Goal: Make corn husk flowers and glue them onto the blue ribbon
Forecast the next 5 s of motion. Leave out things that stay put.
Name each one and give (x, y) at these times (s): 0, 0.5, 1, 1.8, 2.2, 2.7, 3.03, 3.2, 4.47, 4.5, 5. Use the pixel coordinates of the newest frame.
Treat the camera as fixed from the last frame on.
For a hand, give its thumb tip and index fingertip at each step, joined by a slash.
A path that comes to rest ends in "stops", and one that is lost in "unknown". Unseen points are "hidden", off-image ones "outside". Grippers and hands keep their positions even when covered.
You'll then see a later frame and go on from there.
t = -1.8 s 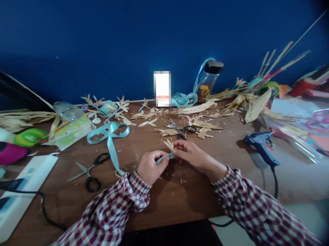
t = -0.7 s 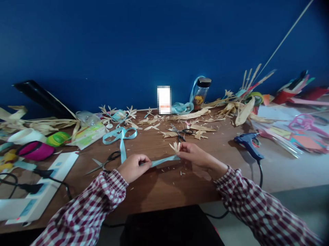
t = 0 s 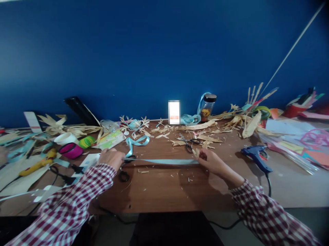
corn husk flower: (196, 155) (196, 157) (190, 157) (189, 160) (184, 161) (185, 163) (190, 160) (189, 159) (184, 160) stops
long light blue ribbon: (141, 161) (136, 146) (137, 145) (135, 147) (134, 147) (134, 147) (131, 147) (131, 147) (136, 146) stops
left hand: (122, 158)/(124, 161) (115, 143)/(119, 138) (173, 158)/(177, 150) (179, 163)/(181, 161) (179, 169)/(186, 164) (181, 168)/(182, 170) (183, 169)/(182, 169) (183, 171)/(183, 171) (186, 177)/(184, 167) stops
right hand: (197, 158)/(199, 159) (195, 160)/(196, 160) (189, 157)/(191, 160) (191, 161)/(192, 165) (192, 158)/(191, 156) (191, 167)/(185, 166) (192, 166)/(188, 165) (192, 165)/(188, 165) (236, 159)/(231, 156) (241, 159)/(238, 156) (262, 158)/(265, 154)

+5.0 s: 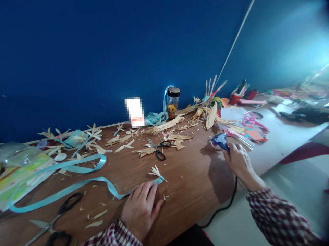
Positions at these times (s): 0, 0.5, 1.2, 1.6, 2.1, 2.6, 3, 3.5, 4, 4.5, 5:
blue hot glue gun: (221, 142) (208, 153) (180, 179) (178, 181) (176, 182) (173, 181) (178, 180) (179, 181) (179, 179) (174, 179) (174, 177)

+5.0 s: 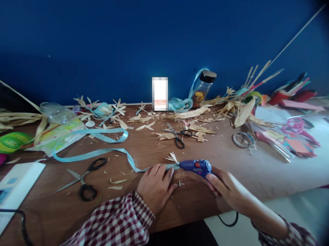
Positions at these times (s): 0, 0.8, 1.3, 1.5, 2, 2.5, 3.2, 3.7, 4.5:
corn husk flower: (173, 158) (173, 158) (173, 158) (173, 158) (173, 158) (173, 158) (173, 158) (173, 158) (168, 168)
blue hot glue gun: (199, 167) (198, 167) (199, 170) (203, 170) (199, 170) (202, 168) (245, 145) (244, 146) (242, 148)
left hand: (175, 184)/(173, 169) (174, 183)/(172, 170) (174, 182)/(172, 170) (174, 182)/(172, 170) (174, 182)/(172, 170) (174, 182)/(172, 170) (168, 173)/(168, 169) (163, 168)/(165, 161) (161, 168)/(163, 168)
right hand: (205, 174)/(210, 185) (205, 173)/(209, 185) (208, 177)/(212, 188) (210, 177)/(214, 189) (206, 177)/(210, 188) (209, 175)/(213, 188) (250, 155)/(254, 147) (241, 155)/(242, 149) (174, 158)/(173, 157)

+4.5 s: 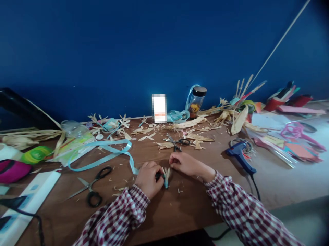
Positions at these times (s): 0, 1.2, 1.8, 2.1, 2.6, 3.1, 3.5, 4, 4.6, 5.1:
corn husk flower: (167, 175) (172, 154) (169, 161) (169, 163) (169, 165) (169, 164) (169, 163) (169, 160) (167, 156) (168, 158)
long light blue ribbon: (100, 159) (107, 160) (106, 162) (107, 162) (107, 162) (107, 163) (108, 163) stops
left hand: (160, 176)/(163, 175) (166, 167)/(167, 165) (166, 173)/(168, 175) (165, 175)/(168, 177) (164, 179)/(169, 180) (165, 179)/(167, 181) (166, 180)/(166, 182) (170, 174)/(167, 175) (167, 169)/(165, 171) (175, 179)/(168, 172)
right hand: (172, 166)/(171, 164) (172, 155)/(175, 156) (170, 164)/(170, 161) (169, 167)/(170, 162) (169, 169)/(169, 164) (169, 169)/(168, 163) (170, 167)/(168, 162) (169, 165)/(169, 160) (169, 155)/(169, 150) (169, 162)/(169, 161)

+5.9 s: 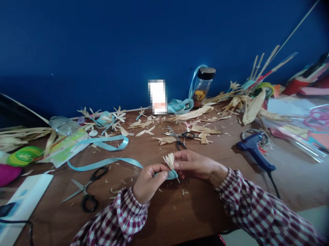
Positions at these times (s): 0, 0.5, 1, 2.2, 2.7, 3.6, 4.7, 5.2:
corn husk flower: (170, 162) (171, 165) (175, 164) (177, 166) (176, 165) (173, 164) (167, 162) (170, 166)
long light blue ribbon: (102, 163) (103, 163) (104, 163) (106, 163) (107, 162) (109, 161) (107, 161) (103, 162)
left hand: (168, 172)/(172, 175) (170, 175)/(171, 179) (172, 177)/(171, 181) (174, 183)/(173, 184) (174, 185)/(172, 188) (172, 179)/(172, 185) (171, 174)/(168, 177) (173, 182)/(171, 184)
right hand: (174, 166)/(170, 168) (176, 173)/(172, 170) (178, 175)/(175, 168) (178, 177)/(175, 165) (176, 177)/(174, 164) (172, 171)/(174, 162) (170, 168)/(166, 166) (175, 177)/(173, 175)

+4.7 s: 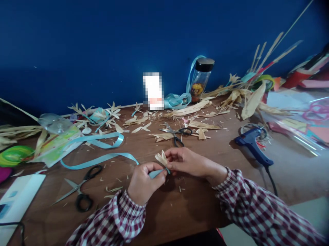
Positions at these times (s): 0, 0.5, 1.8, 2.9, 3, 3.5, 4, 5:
corn husk flower: (162, 160) (166, 163) (171, 163) (171, 169) (170, 170) (168, 160) (174, 159) (181, 159)
long light blue ribbon: (98, 161) (94, 161) (101, 162) (103, 162) (103, 162) (99, 164) (94, 165) (89, 168)
left hand: (167, 172)/(164, 175) (169, 180)/(167, 181) (172, 182)/(170, 183) (175, 188)/(172, 187) (174, 187)/(172, 186) (173, 178)/(172, 176) (163, 169)/(169, 171) (84, 176)/(85, 158)
right hand: (166, 166)/(162, 163) (171, 175)/(168, 172) (172, 176)/(174, 175) (174, 182)/(176, 180) (174, 182)/(175, 180) (171, 172)/(172, 171) (177, 168)/(174, 154) (185, 164)/(182, 155)

